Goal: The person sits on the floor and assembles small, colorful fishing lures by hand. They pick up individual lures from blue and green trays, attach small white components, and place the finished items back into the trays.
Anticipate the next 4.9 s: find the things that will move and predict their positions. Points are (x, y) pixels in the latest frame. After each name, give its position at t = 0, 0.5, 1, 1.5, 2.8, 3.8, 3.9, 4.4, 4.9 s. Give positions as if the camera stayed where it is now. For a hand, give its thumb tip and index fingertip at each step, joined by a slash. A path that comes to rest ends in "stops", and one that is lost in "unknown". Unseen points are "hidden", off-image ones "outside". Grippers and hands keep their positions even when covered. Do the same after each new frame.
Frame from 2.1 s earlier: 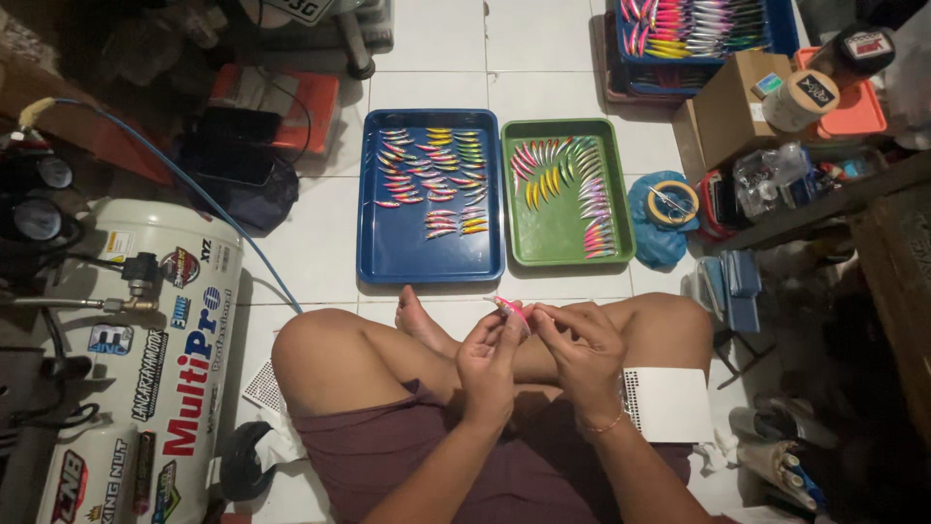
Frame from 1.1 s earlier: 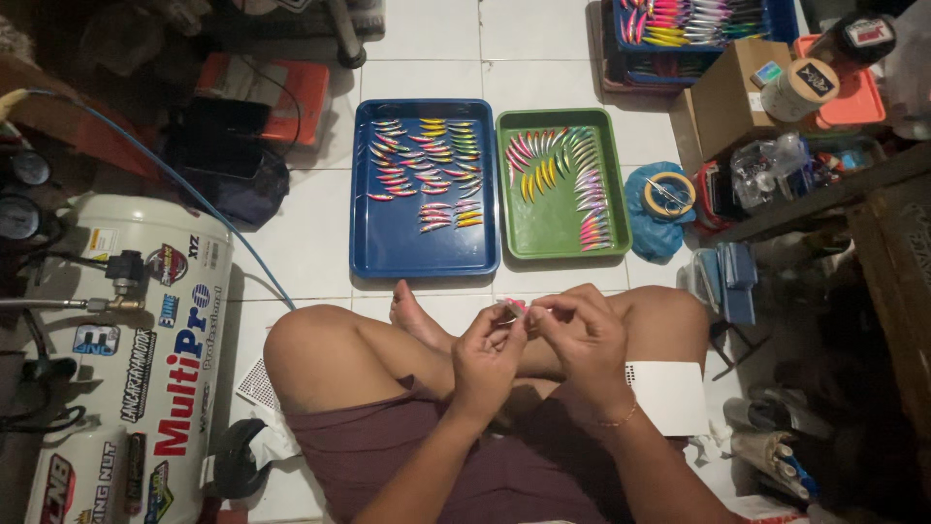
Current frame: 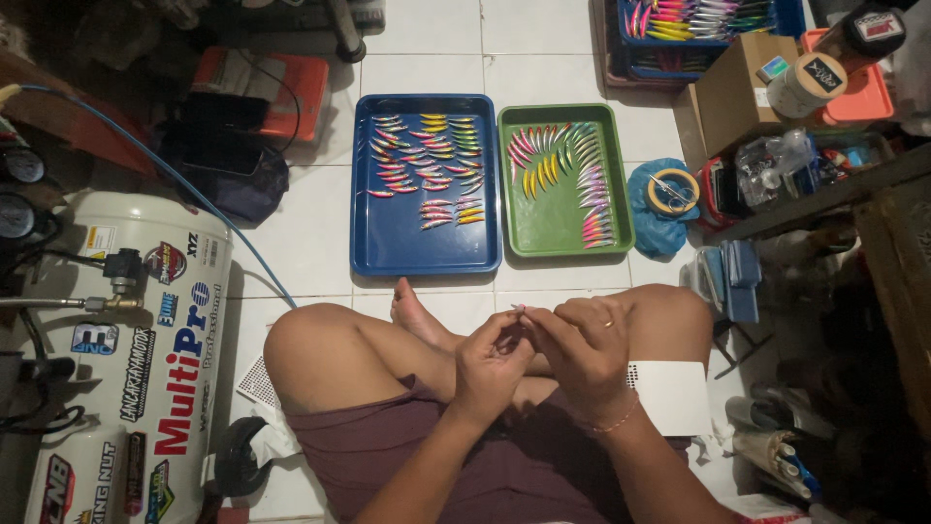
pink fishing lure: (518, 311) (505, 305) (509, 307) (517, 310) (523, 310) (528, 312) (527, 312) (530, 289) (489, 234)
left hand: (531, 332)/(530, 322) (512, 305)/(517, 298) (511, 306)/(522, 293) (527, 318)/(527, 296) (531, 328)/(537, 314) (495, 308)/(504, 295) (497, 307)/(503, 297) (486, 281)/(481, 288) (472, 238)/(472, 232)
right hand: (527, 315)/(528, 312) (548, 313)/(546, 305) (541, 307)/(544, 307) (533, 313)/(539, 302) (529, 316)/(531, 308) (537, 313)/(536, 302) (533, 314)/(535, 306) (535, 300)/(540, 294) (504, 240)/(509, 240)

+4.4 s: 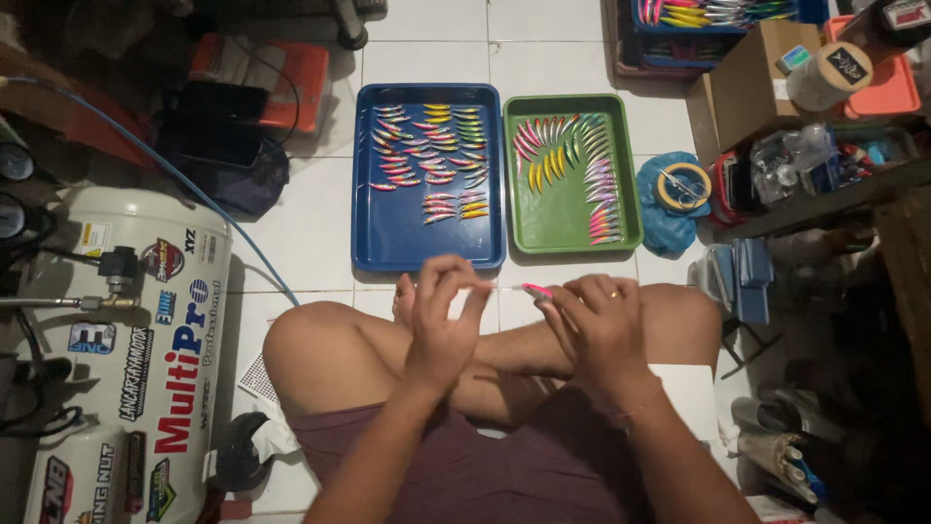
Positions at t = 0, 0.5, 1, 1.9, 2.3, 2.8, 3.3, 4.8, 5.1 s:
pink fishing lure: (537, 291) (495, 232) (398, 185) (410, 190) stops
pink and blue fishing lure: (607, 239) hidden hidden (596, 224) (579, 230) (539, 243) (494, 295) (518, 326) (518, 319)
left hand: (491, 285)/(486, 292) (478, 238)/(478, 232) (388, 192)/(385, 194) (396, 202)/(391, 205) (393, 171)/(389, 182) (541, 235)/(551, 245) (499, 307)/(502, 289) (521, 325)/(521, 309) (527, 327)/(525, 312)
right hand: (542, 302)/(547, 297) (510, 240)/(515, 240) (589, 189)/(595, 193) (596, 233)/(595, 237) (590, 220)/(592, 219) (551, 270)/(547, 262) (558, 313)/(557, 281) (542, 330)/(543, 326) (549, 325)/(552, 318)

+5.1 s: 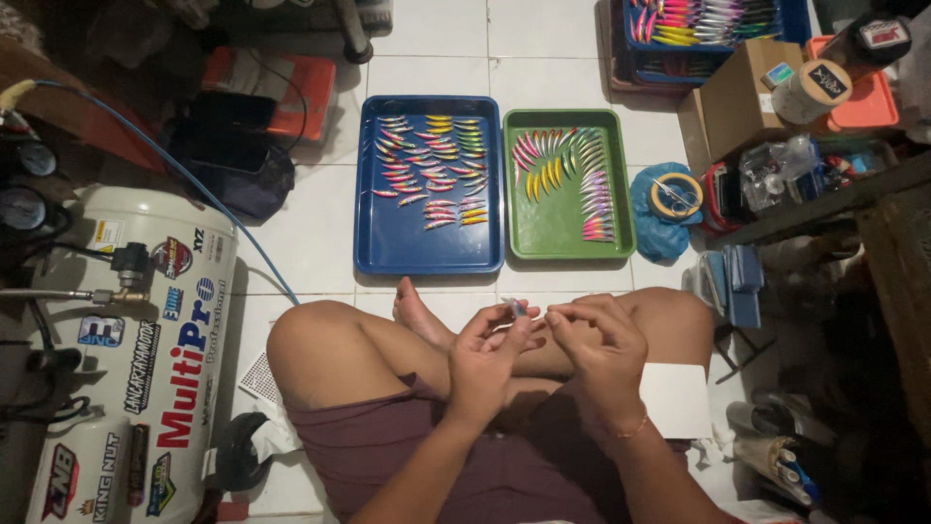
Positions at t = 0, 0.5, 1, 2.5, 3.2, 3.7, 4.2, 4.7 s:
right hand: (547, 314)/(550, 307) (537, 323)/(538, 311) (535, 322)/(537, 309) (541, 317)/(545, 313) (556, 314)/(557, 309) (557, 306)/(557, 301) (562, 309)/(563, 302) (532, 326)/(532, 317)

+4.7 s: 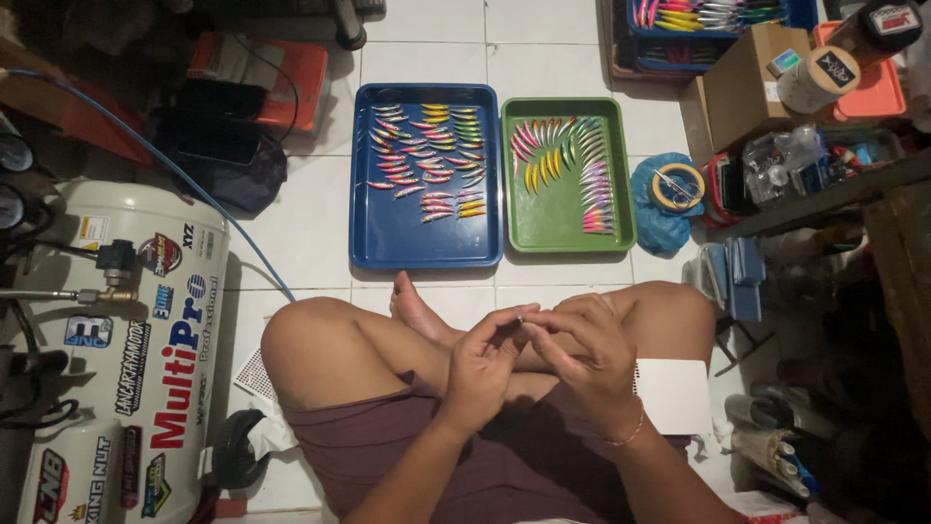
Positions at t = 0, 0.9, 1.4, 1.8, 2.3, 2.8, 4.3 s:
pink and blue fishing lure: (521, 319) (523, 318) (524, 308) (516, 288) (417, 111) (410, 189) (406, 203)
pink fishing lure with dark head: (599, 231) (599, 231) (599, 231) (599, 231) (599, 231) (591, 227) (520, 294)
left hand: (525, 328)/(535, 306) (524, 328)/(533, 308) (523, 312)/(521, 305) (492, 297)/(491, 291) (392, 133)/(384, 138) (393, 209)/(391, 211) (522, 301)/(537, 292)
right hand: (531, 325)/(531, 315) (558, 321)/(554, 311) (531, 321)/(538, 306) (536, 293)/(536, 291) (618, 178)/(625, 193) (599, 229)/(598, 233) (536, 306)/(542, 299)

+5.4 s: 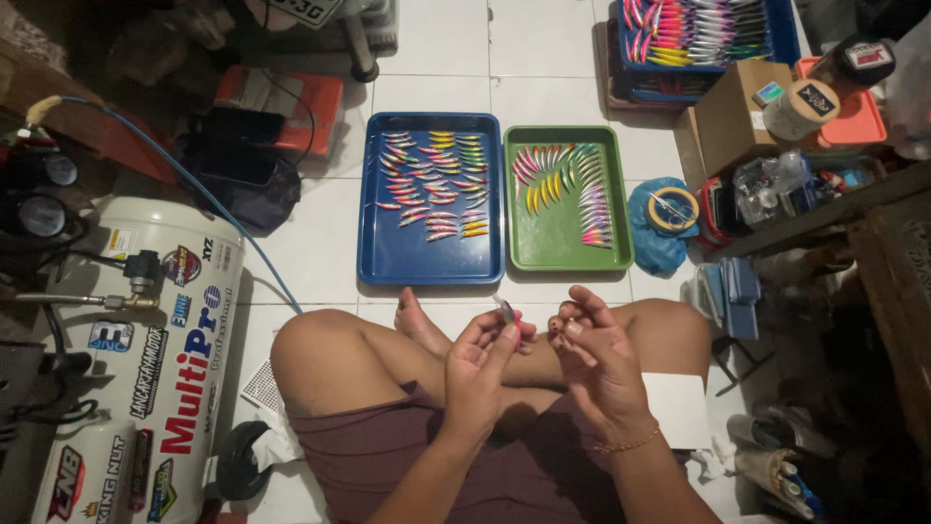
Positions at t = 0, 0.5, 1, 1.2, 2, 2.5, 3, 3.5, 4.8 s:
pink fishing lure with dark head: (511, 317) (527, 328) (522, 330) (523, 329) (525, 326) (528, 327) (531, 328) (530, 328) (511, 321)
left hand: (514, 329)/(516, 316) (534, 343)/(534, 331) (518, 333)/(515, 326) (521, 332)/(522, 325) (530, 342)/(525, 332) (534, 342)/(529, 327) (536, 350)/(531, 341) (536, 348)/(529, 341) (519, 335)/(528, 313)
right hand: (567, 329)/(572, 293) (555, 331)/(577, 314) (551, 331)/(558, 320) (553, 327)/(558, 319) (537, 328)/(538, 320) (541, 329)/(541, 321) (538, 332)/(544, 323) (555, 333)/(548, 321) (547, 331)/(551, 325)

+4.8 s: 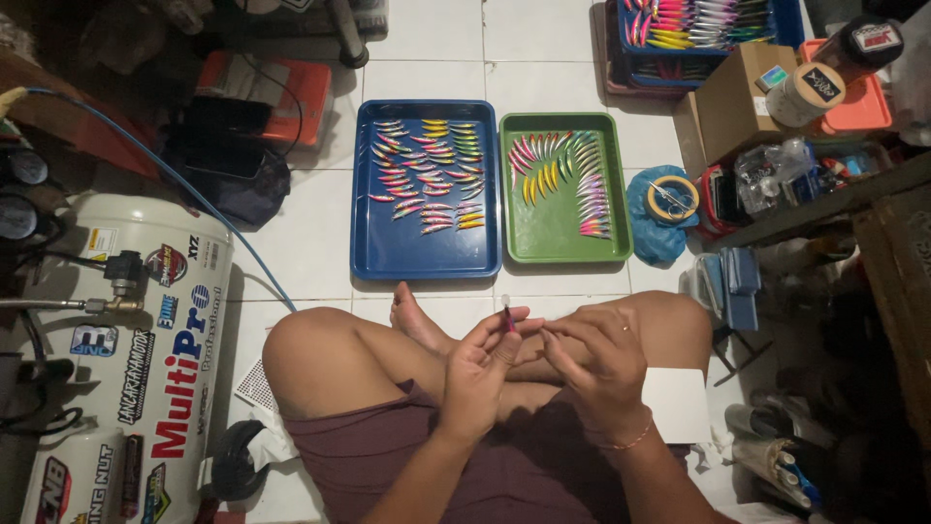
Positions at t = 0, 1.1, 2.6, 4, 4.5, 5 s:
pink fishing lure with dark head: (508, 319) (529, 334) (529, 332) (527, 326) (510, 322) (509, 291)
left hand: (516, 335)/(526, 312) (522, 339)/(523, 327) (534, 349)/(525, 334) (530, 351)/(527, 337) (513, 320)/(501, 314) (477, 293)/(476, 282)
right hand: (545, 331)/(549, 325) (548, 328)/(550, 323) (531, 341)/(533, 330) (531, 339)/(536, 323) (520, 339)/(521, 317) (516, 306)/(518, 302)

